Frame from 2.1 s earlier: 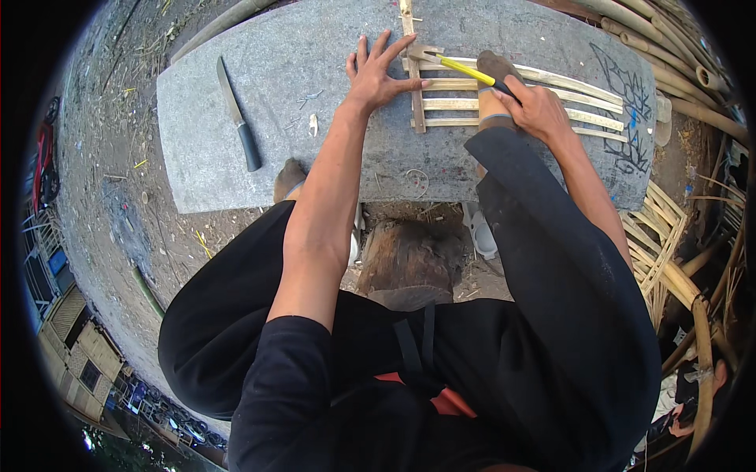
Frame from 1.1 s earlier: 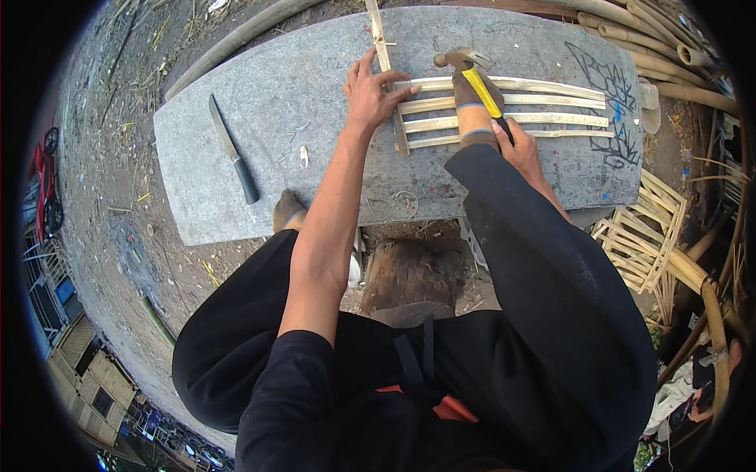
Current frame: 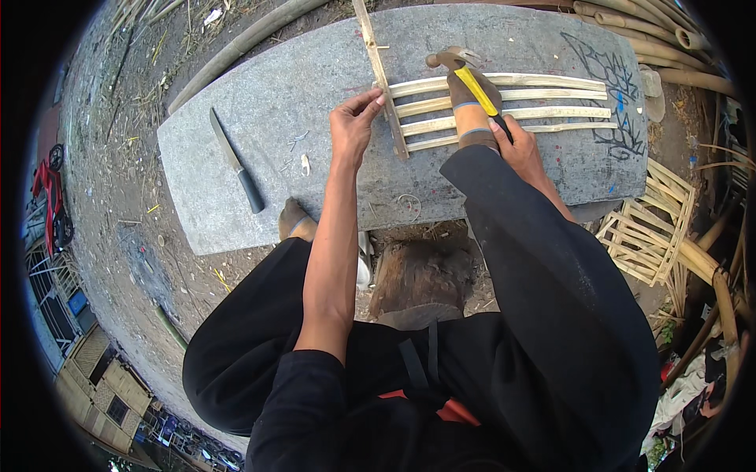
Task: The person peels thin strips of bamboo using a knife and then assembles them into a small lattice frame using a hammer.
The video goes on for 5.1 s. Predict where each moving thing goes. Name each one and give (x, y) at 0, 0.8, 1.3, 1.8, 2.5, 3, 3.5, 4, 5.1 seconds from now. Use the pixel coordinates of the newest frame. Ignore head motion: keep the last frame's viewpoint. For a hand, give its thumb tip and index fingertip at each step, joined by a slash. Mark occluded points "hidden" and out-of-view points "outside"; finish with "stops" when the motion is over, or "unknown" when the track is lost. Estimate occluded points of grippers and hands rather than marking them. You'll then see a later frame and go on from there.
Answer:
claw hammer with yellow and black handle: (475, 87) (475, 89) (469, 92) (445, 98) (446, 92) (442, 98) (444, 89) (439, 97) (447, 84)
left hand: (384, 99)/(381, 93) (381, 95)/(383, 89) (388, 96)/(385, 88) (388, 95)/(385, 87) (389, 94)/(384, 87) (390, 94)/(384, 87) (400, 93)/(387, 69) stops
right hand: (493, 124)/(497, 124) (494, 124)/(497, 125) (491, 128)/(494, 124) (477, 122)/(482, 115) (474, 116)/(483, 111) (473, 116)/(484, 111) (477, 113)/(487, 113) (474, 116)/(483, 110) (475, 112)/(482, 104)

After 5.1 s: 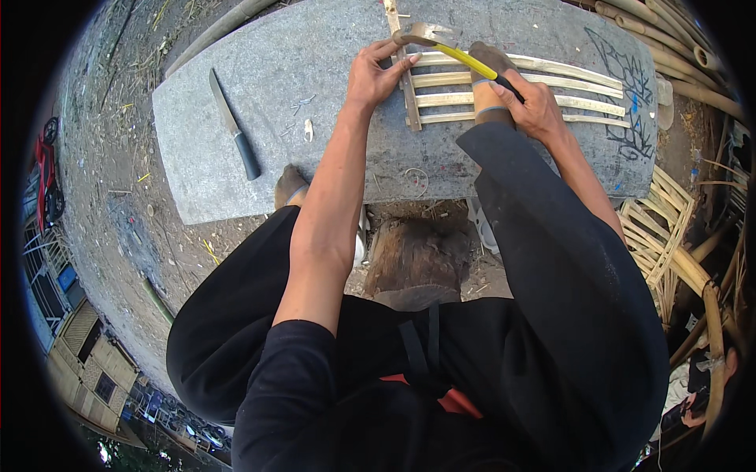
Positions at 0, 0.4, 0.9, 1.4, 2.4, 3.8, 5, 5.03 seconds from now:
claw hammer with yellow and black handle: (467, 60) (466, 65) (471, 56) (466, 70) (466, 61) outside (444, 83) (440, 83)
left hand: (417, 61)/(407, 45) (417, 61)/(407, 46) (415, 59)/(405, 46) (421, 77)/(406, 43) unknown
right hand: (494, 91)/(500, 85) (492, 92)/(500, 84) (494, 88)/(500, 81) (493, 95)/(501, 90) (496, 86)/(501, 80) outside/(495, 10) (432, 129)/(442, 130) (433, 129)/(443, 130)

